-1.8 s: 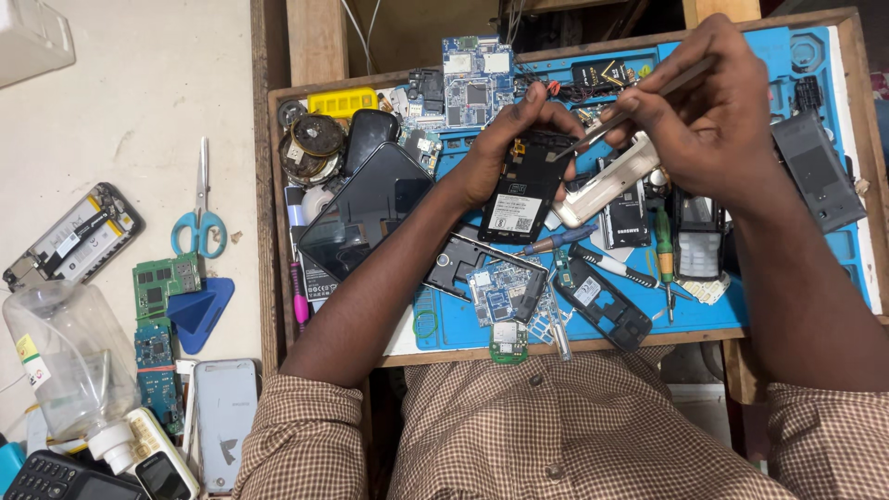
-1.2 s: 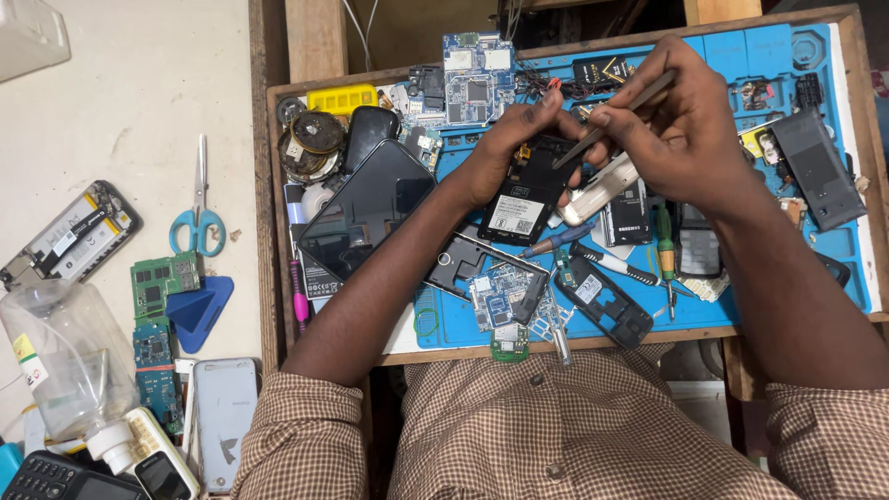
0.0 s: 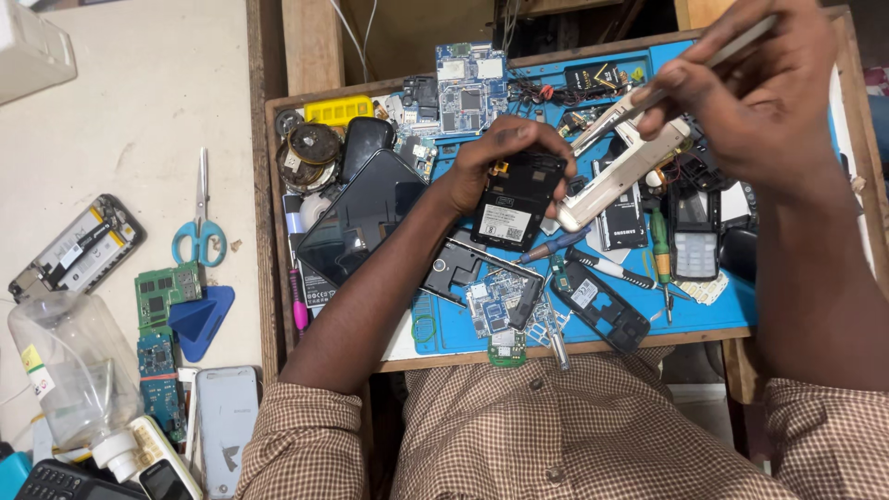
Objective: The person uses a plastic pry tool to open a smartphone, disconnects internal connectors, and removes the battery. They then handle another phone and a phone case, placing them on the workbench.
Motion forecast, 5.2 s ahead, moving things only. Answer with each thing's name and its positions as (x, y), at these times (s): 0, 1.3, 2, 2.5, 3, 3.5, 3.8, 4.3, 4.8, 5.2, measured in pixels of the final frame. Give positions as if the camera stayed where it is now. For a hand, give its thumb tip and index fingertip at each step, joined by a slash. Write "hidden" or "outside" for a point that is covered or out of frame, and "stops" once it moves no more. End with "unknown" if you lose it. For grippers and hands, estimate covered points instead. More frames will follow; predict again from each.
black smartphone with back cover removed: (515, 199) (516, 171) (520, 169) (519, 168) (520, 167) (519, 167) (520, 168) (522, 166) (520, 163) (518, 174)
thin gray pry tool: (672, 83) (643, 107) (631, 121) (617, 107) (618, 87) (631, 76) (633, 76) (616, 96) (633, 79) (624, 104)
left hand: (530, 129)/(569, 163) (486, 75)/(538, 112) (490, 77)/(528, 108) (482, 73)/(520, 106) (486, 72)/(524, 108) (480, 71)/(520, 105) (476, 71)/(521, 107) (483, 69)/(522, 102) (483, 63)/(522, 97) (489, 76)/(526, 107)
right hand: (681, 63)/(710, 55) (622, 98)/(658, 88) (595, 120)/(617, 115) (604, 91)/(628, 102) (607, 61)/(631, 73) (632, 55)/(670, 55) (642, 52)/(677, 51) (608, 74)/(631, 82) (635, 59)/(660, 56) (626, 93)/(641, 85)

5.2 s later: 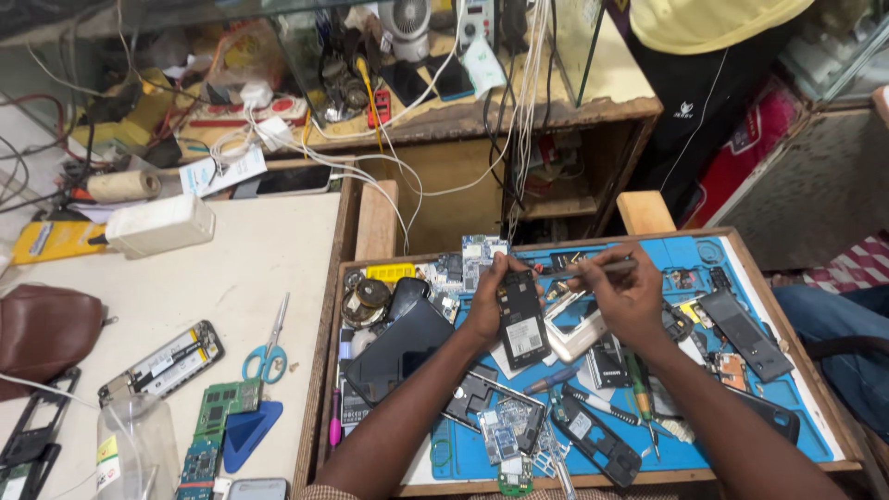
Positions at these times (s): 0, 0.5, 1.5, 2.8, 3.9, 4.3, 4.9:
thin gray pry tool: (588, 272) (576, 284) (567, 286) stops
right hand: (587, 266)/(597, 261) (579, 292)/(577, 280) (577, 298)/(552, 279) (568, 297)/(549, 279) stops

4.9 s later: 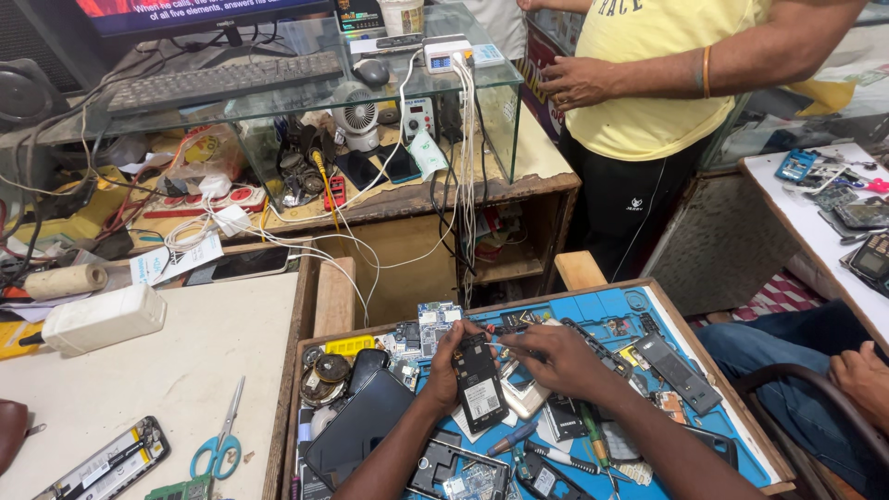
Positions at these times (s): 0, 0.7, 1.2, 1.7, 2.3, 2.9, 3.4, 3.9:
black smartphone with back cover removed: (479, 383) (478, 383) (479, 386) (479, 387) (473, 374) (470, 368) (481, 342) (462, 338)
thin gray pry tool: (515, 349) (515, 352) (510, 353) (510, 356) (514, 356) (514, 370) hidden hidden
left hand: (456, 321)/(482, 338) (455, 322)/(480, 340) (455, 323)/(482, 341) (456, 324)/(483, 341) (431, 310)/(471, 331) (418, 310)/(473, 326) (435, 320)/(496, 327) (437, 309)/(475, 317)
right hand: (515, 358)/(500, 340) (514, 360)/(501, 347) (514, 363)/(499, 351) (514, 364)/(498, 350) (505, 374)/(501, 354) (499, 393)/(510, 385) (513, 359)/(516, 362) (508, 354)/(497, 334)

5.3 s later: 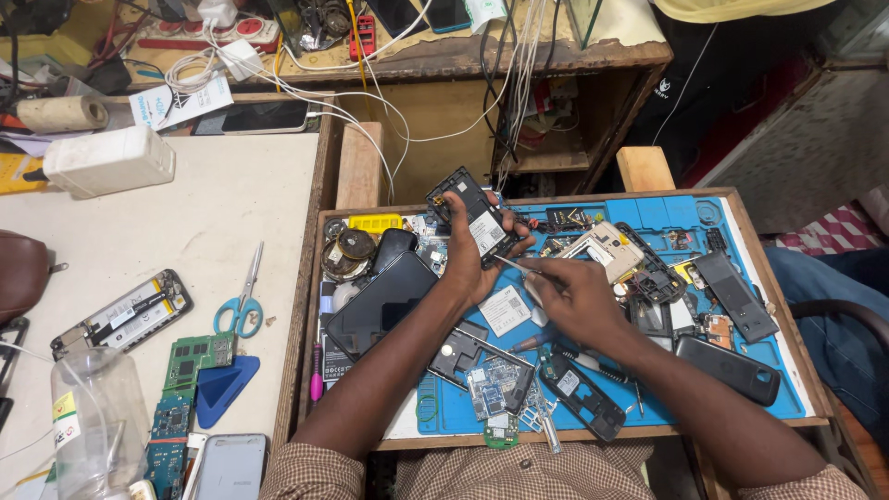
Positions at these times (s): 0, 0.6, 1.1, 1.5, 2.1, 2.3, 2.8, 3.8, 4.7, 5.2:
thin gray pry tool: (531, 272) (541, 266) (536, 267) (535, 268) (536, 268) (536, 268) (533, 266) (560, 253) (555, 259) (549, 262)
left hand: (442, 196)/(493, 205) (440, 196)/(499, 208) (445, 198)/(494, 205) (454, 197)/(499, 207) (480, 203)/(504, 208) (485, 204)/(505, 208) (445, 195)/(494, 203) (439, 193)/(492, 201) (444, 189)/(499, 202) (466, 195)/(505, 205)
right hand: (535, 280)/(523, 264) (548, 276)/(532, 257) (534, 272)/(520, 256) (532, 273)/(520, 254) (535, 276)/(523, 257) (534, 274)/(523, 256) (533, 274)/(522, 251) (562, 257)/(556, 246) (555, 265)/(547, 253) (549, 268)/(540, 256)

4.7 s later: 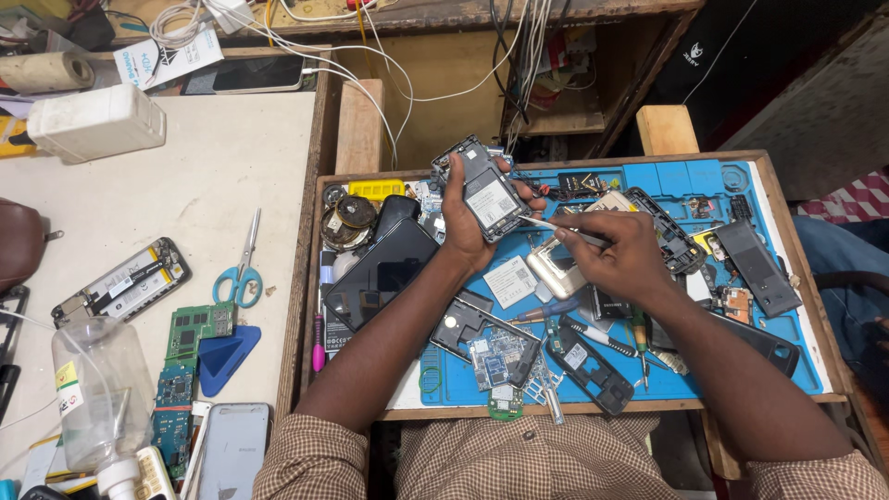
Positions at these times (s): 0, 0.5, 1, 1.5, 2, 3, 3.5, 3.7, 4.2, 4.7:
black smartphone with back cover removed: (482, 190) (485, 188) (482, 193) (479, 192) (483, 195) (485, 199) (489, 187) (485, 188) (503, 194) (514, 201)
thin gray pry tool: (564, 231) (557, 233) (552, 236) hidden hidden hidden hidden hidden hidden (564, 195)
left hand: (447, 155)/(505, 169) (470, 161)/(511, 172) (464, 166)/(505, 177) (461, 162)/(501, 176) (472, 162)/(506, 178) (475, 170)/(509, 180) (477, 165)/(509, 175) (471, 164)/(509, 176) (461, 167)/(535, 183) (469, 165)/(547, 199)
right hand: (563, 237)/(556, 223) (557, 240)/(547, 227) (551, 243)/(542, 228) (641, 174)/(633, 198) (874, 172)/(841, 200) (821, 165)/(812, 172) (794, 209)/(793, 203) (786, 217)/(783, 203) (674, 193)/(668, 158) (569, 206)/(563, 183)

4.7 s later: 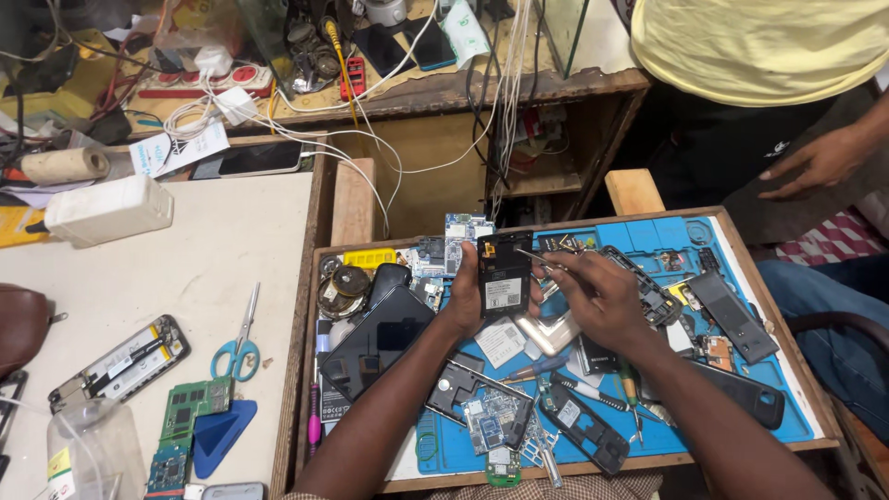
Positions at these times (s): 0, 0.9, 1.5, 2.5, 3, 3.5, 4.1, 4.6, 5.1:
black smartphone with back cover removed: (506, 274) (513, 282) (512, 281) (514, 282) (511, 285) (537, 317) (513, 326) stops
thin gray pry tool: (553, 267) (546, 278) (549, 274) (547, 271) (621, 241) (667, 240) (622, 334) (615, 336) (611, 333)
large dark blue smartphone: (375, 342) (375, 342) (375, 342) (375, 342) (375, 342) (375, 342) (417, 335) (401, 333) (379, 322)
left hand: (460, 243)/(537, 270) (486, 243)/(541, 266) (498, 264)/(543, 261) (501, 246)/(544, 270) (507, 265)/(527, 240) (548, 322)/(552, 272) (434, 350)/(425, 275) (413, 358)/(390, 276) (376, 321)/(381, 264)
right hand: (558, 277)/(551, 256) (550, 289)/(542, 262) (569, 302)/(545, 271) (553, 280)/(541, 264) (597, 239)/(600, 236) (616, 242)/(623, 238) (592, 325)/(602, 318) stops

